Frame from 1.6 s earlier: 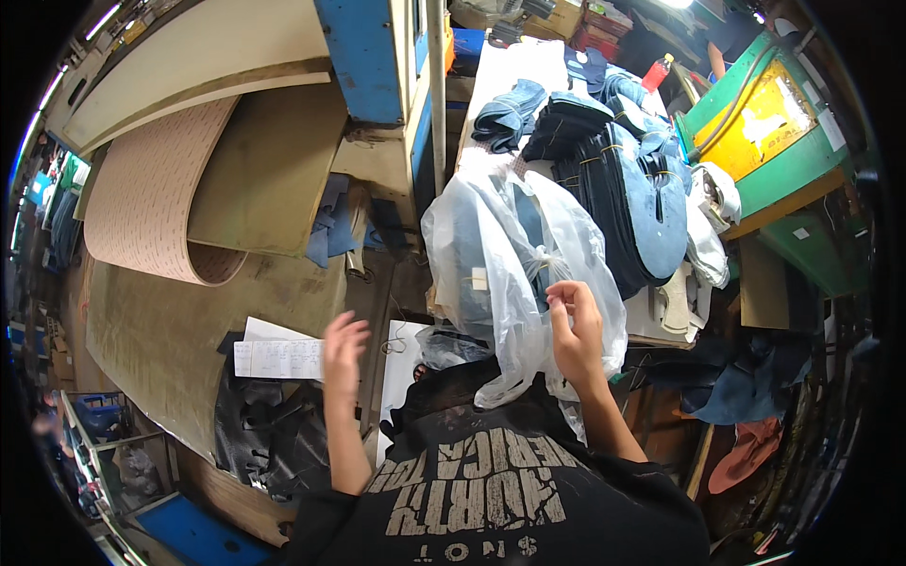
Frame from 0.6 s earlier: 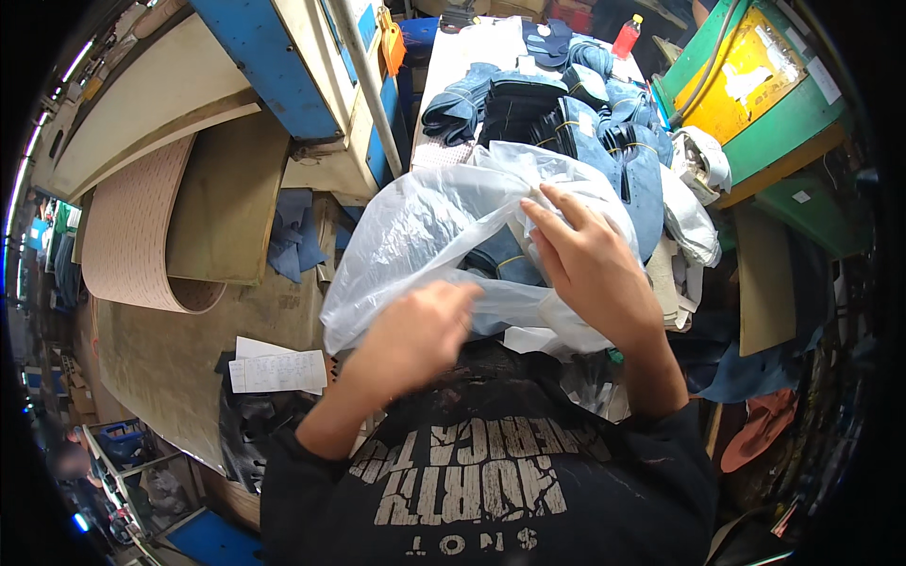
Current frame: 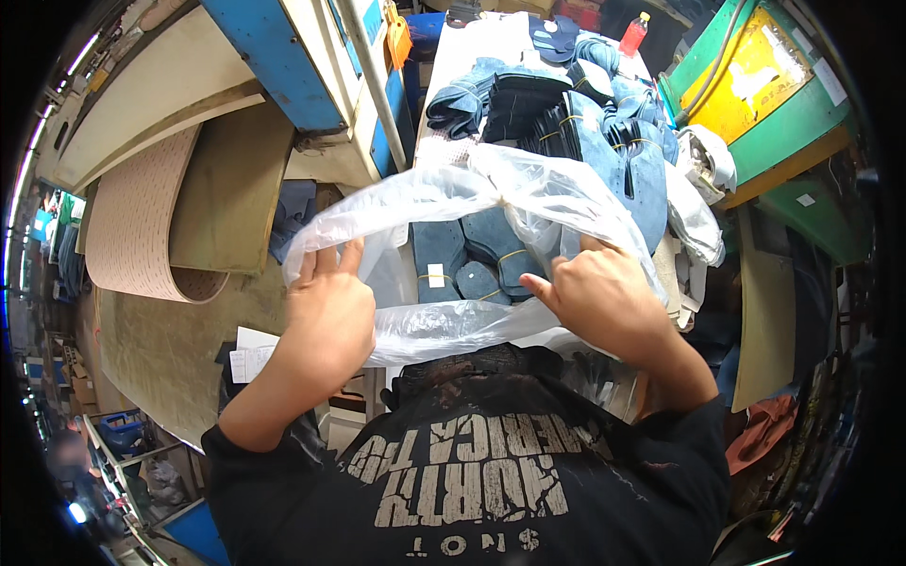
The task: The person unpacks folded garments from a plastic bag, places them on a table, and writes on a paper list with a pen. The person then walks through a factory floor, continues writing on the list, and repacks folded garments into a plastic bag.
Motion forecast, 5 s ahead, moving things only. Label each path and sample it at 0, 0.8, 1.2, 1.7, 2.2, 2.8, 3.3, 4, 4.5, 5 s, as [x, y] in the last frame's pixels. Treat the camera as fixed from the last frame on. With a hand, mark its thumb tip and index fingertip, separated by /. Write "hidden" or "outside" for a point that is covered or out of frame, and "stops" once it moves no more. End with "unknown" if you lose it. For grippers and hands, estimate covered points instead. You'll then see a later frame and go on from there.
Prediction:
clear plastic bag: [474, 248] [433, 240] stops
small white tag: hidden [393, 259] [577, 239] [625, 192] [615, 210] [615, 205] [615, 205] [615, 205] [624, 207] [622, 208]
pink pen: hidden hidden hidden hidden [680, 261] [727, 162] [717, 230] [708, 238] [683, 241] [680, 243]
left hand: [368, 310]/[349, 301] [390, 301]/[388, 231] [540, 250]/[592, 218] [623, 215]/[624, 166] [612, 209]/[608, 169] [652, 232]/[644, 215] [656, 277]/[648, 283] [637, 275]/[623, 263] [627, 275]/[613, 265] [623, 274]/[610, 266]
right hand: [533, 294]/[563, 278] [399, 269]/[403, 268] [655, 260]/[642, 270] [584, 273]/[597, 252] [695, 293]/[694, 284] [736, 211]/[731, 207] [721, 226]/[717, 242] [672, 188]/[663, 193] [651, 198]/[642, 228] [644, 191]/[639, 221]

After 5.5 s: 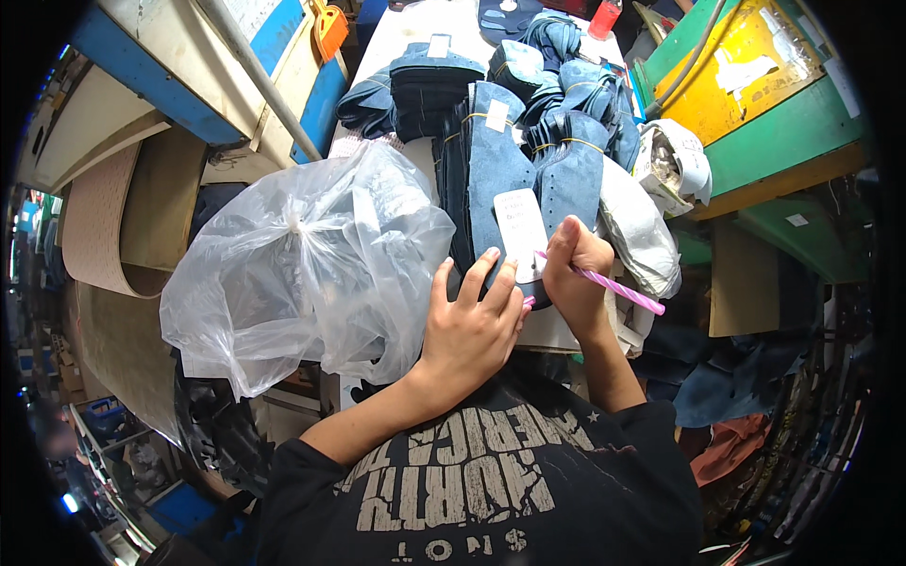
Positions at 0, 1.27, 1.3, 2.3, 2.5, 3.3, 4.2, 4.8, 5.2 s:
clear plastic bag: [304, 266] [304, 266] [304, 266] [351, 285] [349, 284] [364, 270] [398, 267] [353, 305] [329, 306]
pink pen: [604, 283] [604, 318] [606, 320] hidden hidden hidden hidden hidden hidden
left hand: [521, 310]/[507, 300] [522, 314]/[515, 301] [525, 314]/[517, 301] [441, 331]/[433, 246] [427, 361]/[450, 329] [313, 248]/[304, 214] [385, 295]/[369, 252] [306, 353]/[303, 321] [230, 307]/[221, 235]
right hand: [556, 216]/[557, 248] [561, 280]/[527, 304] [566, 292]/[531, 311] [575, 416]/[533, 407] [386, 358]/[383, 363] [438, 321]/[448, 279] [450, 318]/[437, 290] [459, 332]/[477, 321] [462, 340]/[462, 307]

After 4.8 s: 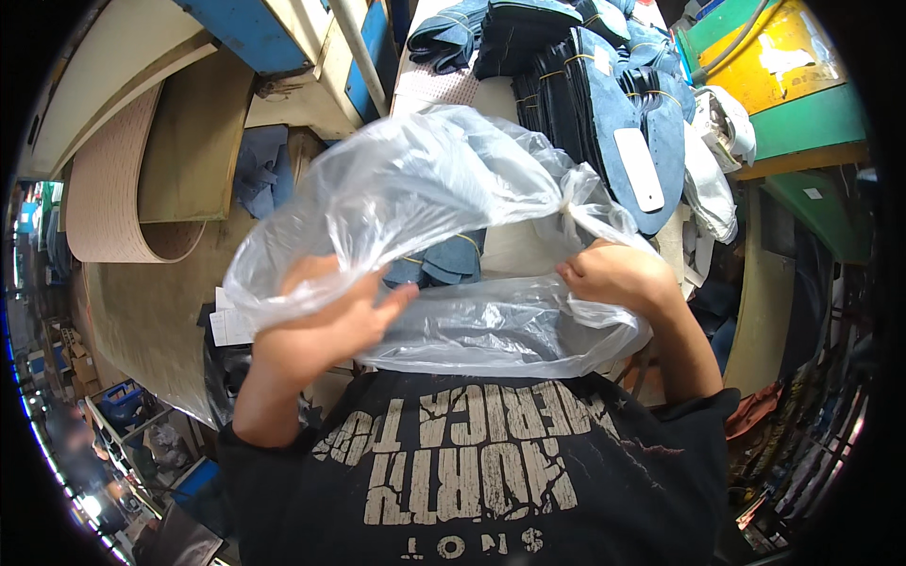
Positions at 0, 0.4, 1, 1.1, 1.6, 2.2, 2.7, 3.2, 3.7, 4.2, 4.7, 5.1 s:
clear plastic bag: [446, 241] [434, 240] [423, 245] [411, 246] [403, 231] [415, 231] [402, 226] [398, 214] [389, 224] [401, 234] [439, 221] [488, 228]
small banded bundle of rounded blue pieces: [405, 270] [405, 270] [405, 270] [405, 262] [401, 259] [455, 254] [397, 239] [392, 236] [393, 232] [413, 225] [401, 230] [401, 230]
left hand: [413, 293]/[398, 258] [365, 226]/[358, 130] [410, 394]/[424, 339] [402, 403]/[415, 346] [290, 289]/[299, 274] [359, 278]/[376, 259] [365, 251]/[389, 244] [349, 243]/[360, 228] [292, 247]/[307, 221] [260, 283]/[270, 233] [328, 300]/[302, 267] [340, 272]/[335, 220]
right hand: [561, 265]/[571, 256] [565, 273]/[559, 242] [455, 272]/[428, 234] [423, 288]/[396, 251] [406, 278]/[393, 243] [487, 206]/[461, 197] [411, 250]/[428, 248] [406, 271]/[391, 215] [405, 256]/[390, 220] [405, 254]/[392, 223] [377, 270]/[369, 221] [453, 253]/[452, 217]

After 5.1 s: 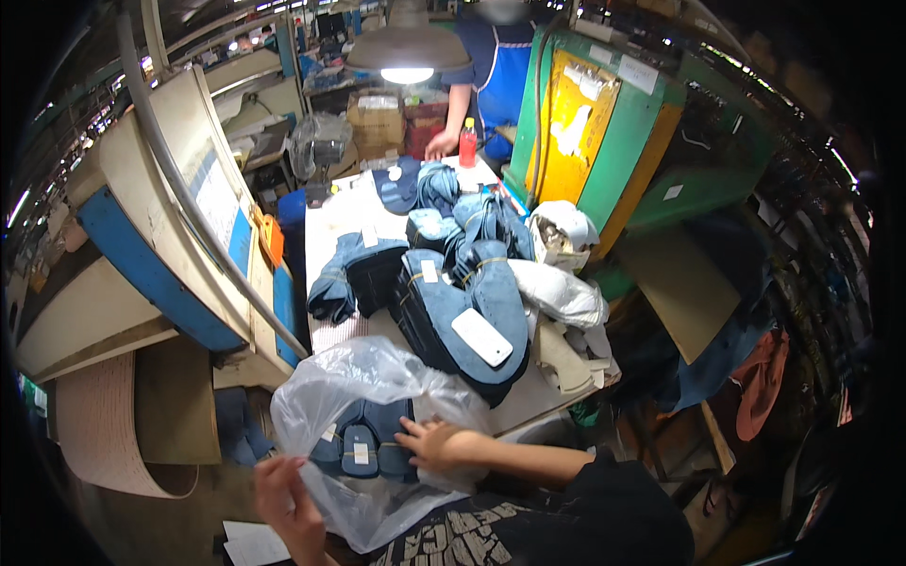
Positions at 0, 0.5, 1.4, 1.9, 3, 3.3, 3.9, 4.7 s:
clear plastic bag: [371, 432] [399, 419] stops
small white tag: [481, 337] [481, 337] [479, 321] [477, 313] [462, 332] [461, 333] [494, 322] [458, 292]
white paper list: [256, 550] [256, 550] [256, 545] [259, 546] [443, 143] [454, 126] [491, 128] [491, 128]
left hand: [306, 478]/[292, 449] [390, 452]/[377, 431] [303, 531]/[273, 534] [305, 538]/[288, 537] [358, 165]/[355, 160] [405, 133]/[402, 131] [426, 212]/[424, 203] [420, 276]/[416, 274]
right hand: [399, 453]/[388, 428] [477, 375]/[452, 354] [478, 333]/[486, 307] [470, 319]/[482, 299] [453, 344]/[470, 315] [456, 348]/[473, 321] [490, 314]/[490, 296] [468, 316]/[464, 279]

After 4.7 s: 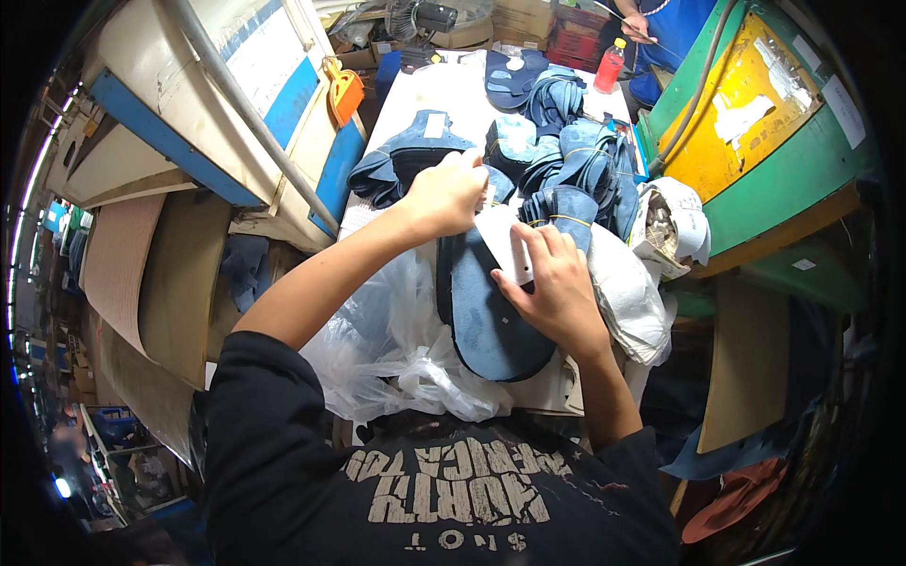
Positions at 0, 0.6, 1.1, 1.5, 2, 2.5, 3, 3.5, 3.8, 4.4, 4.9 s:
clear plastic bag: [389, 347] [389, 347] [389, 347] [389, 347] [389, 347] [389, 347] [389, 347] [371, 333] [379, 289] [300, 334] [240, 361]
small white tag: [505, 243] [563, 298] hidden hidden hidden [455, 453] hidden hidden hidden hidden hidden
large banded bundle of blue shoe uppers: [503, 283] [511, 276] [516, 284] [510, 283] [469, 287] [264, 388] [347, 448] [411, 461] [309, 438] [341, 415] [300, 391]
left hand: [479, 197]/[475, 191] [475, 200]/[466, 186] [494, 223]/[444, 181] [485, 201]/[465, 182] [509, 267]/[442, 198] [301, 380]/[294, 269] [375, 474]/[355, 348] [340, 388]/[361, 372] [344, 327]/[365, 309] [232, 396]/[253, 378] [208, 435]/[208, 359]
right hand: [505, 277]/[521, 230] [578, 337]/[578, 290] [544, 380]/[552, 363] [546, 293]/[580, 261] [514, 345]/[494, 302] [451, 425]/[527, 229] [429, 472]/[402, 361] [501, 490]/[487, 421] [384, 423]/[375, 396] [429, 430]/[438, 386] [352, 362]/[391, 334]

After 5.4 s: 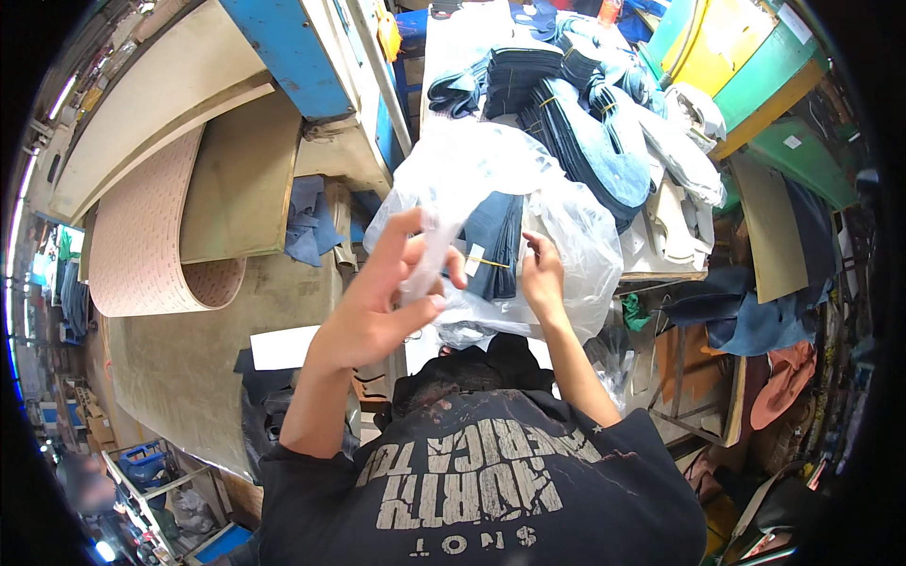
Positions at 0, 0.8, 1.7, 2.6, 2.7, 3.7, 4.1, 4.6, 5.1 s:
clear plastic bag: [495, 226] [482, 211] [494, 162] [491, 175] [490, 174] [480, 213] [464, 213] [460, 224] [463, 224]
large banded bundle of blue shoe uppers: [493, 248] [486, 233] [494, 202] stops
small stack of blue fabric pieces: [580, 59] [580, 59] [576, 58] [470, 212] [470, 212] hidden hidden hidden hidden
left hand: [441, 305]/[437, 195] [449, 229]/[424, 198] [353, 228]/[366, 226] [404, 253]/[407, 214] [403, 250]/[403, 210] [409, 196]/[404, 194] [485, 287]/[497, 277] [464, 255]/[460, 236] [506, 231]/[502, 229]
right hand: [524, 250]/[529, 228] [482, 221]/[502, 213] [565, 47]/[581, 39] [477, 246]/[436, 237] [479, 251]/[436, 237] [547, 300]/[548, 296] [541, 310]/[542, 301] [552, 274]/[551, 270] [554, 282]/[538, 265]

